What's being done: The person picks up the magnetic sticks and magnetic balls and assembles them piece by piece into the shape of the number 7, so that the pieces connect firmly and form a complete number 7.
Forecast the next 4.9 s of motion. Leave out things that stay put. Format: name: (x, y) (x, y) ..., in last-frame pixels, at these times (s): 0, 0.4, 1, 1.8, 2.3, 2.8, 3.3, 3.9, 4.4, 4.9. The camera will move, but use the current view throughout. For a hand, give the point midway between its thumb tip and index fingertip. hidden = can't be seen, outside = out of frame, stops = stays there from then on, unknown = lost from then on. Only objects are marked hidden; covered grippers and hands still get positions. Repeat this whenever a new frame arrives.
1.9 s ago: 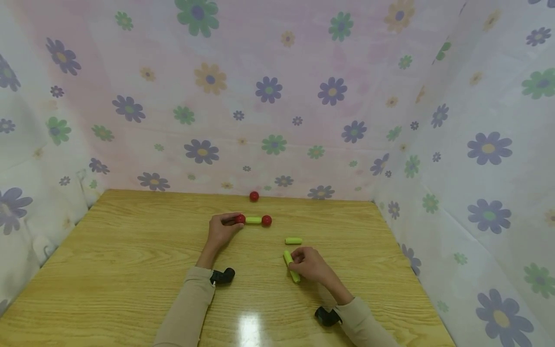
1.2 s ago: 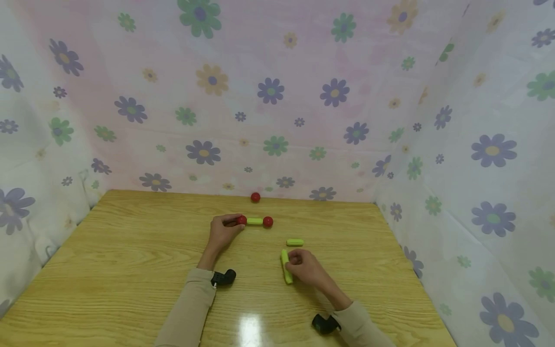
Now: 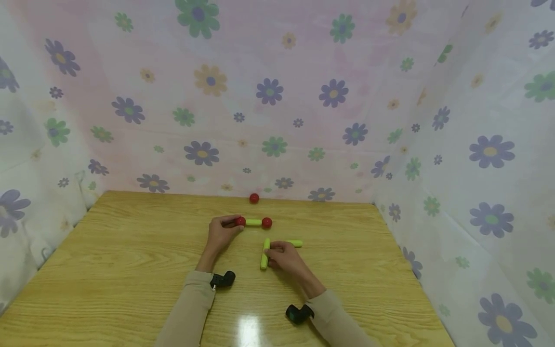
long yellow-green magnetic stick: (265, 254) (263, 250) (261, 246) (261, 242) (260, 240) (261, 240) (254, 235) stops
right hand: (271, 249) (269, 245) (268, 241) (268, 238) (268, 237) (268, 236) (268, 236) (268, 238) (271, 240) (283, 240)

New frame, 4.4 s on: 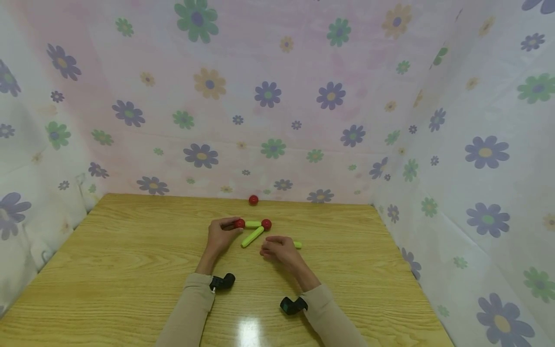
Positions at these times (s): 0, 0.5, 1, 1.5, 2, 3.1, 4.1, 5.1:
short yellow-green magnetic stick: (297, 245) (297, 245) (297, 245) (292, 244) (290, 246) (268, 256) (246, 259) (245, 257)
right hand: (270, 241) (282, 241) (299, 241) (300, 248) (295, 250) (274, 258) (250, 260) (248, 259)

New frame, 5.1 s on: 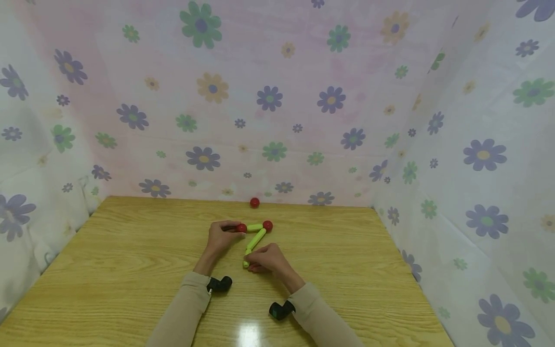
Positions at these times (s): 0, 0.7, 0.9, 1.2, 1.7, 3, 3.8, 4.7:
short yellow-green magnetic stick: (246, 258) (254, 259) (262, 254) (267, 251) (266, 259) (254, 264) (245, 259) (245, 257)
right hand: (249, 260) (261, 258) (267, 252) (272, 249) (271, 251) (258, 262) (248, 260) (248, 255)

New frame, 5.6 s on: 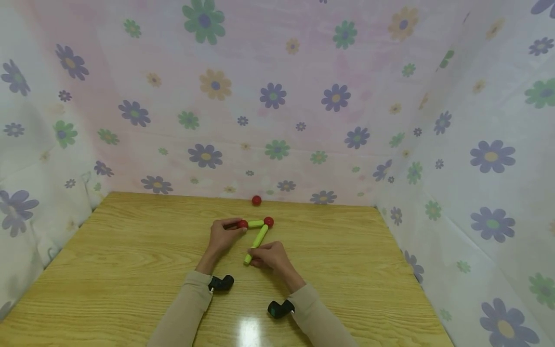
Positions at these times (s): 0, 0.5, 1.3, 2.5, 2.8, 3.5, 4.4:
short yellow-green magnetic stick: (250, 256) (257, 259) stops
left hand: (249, 224) (249, 223) (249, 222) (245, 213) (248, 205) (252, 195) (260, 205)
right hand: (253, 253) (260, 256) (265, 257) stops

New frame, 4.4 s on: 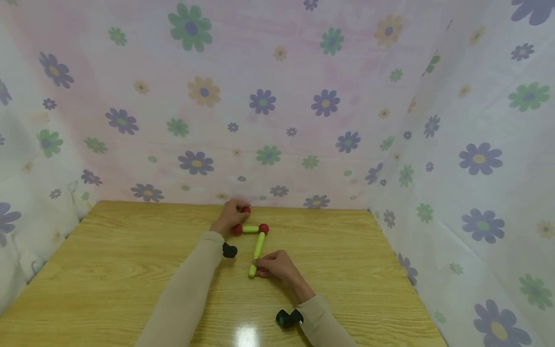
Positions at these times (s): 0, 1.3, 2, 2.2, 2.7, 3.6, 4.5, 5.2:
red magnetic ball: (246, 210) (218, 250) (230, 269) (231, 270) (238, 269) (243, 275) stops
left hand: (253, 211) (226, 253) (238, 271) (239, 272) (246, 270) (251, 278) stops

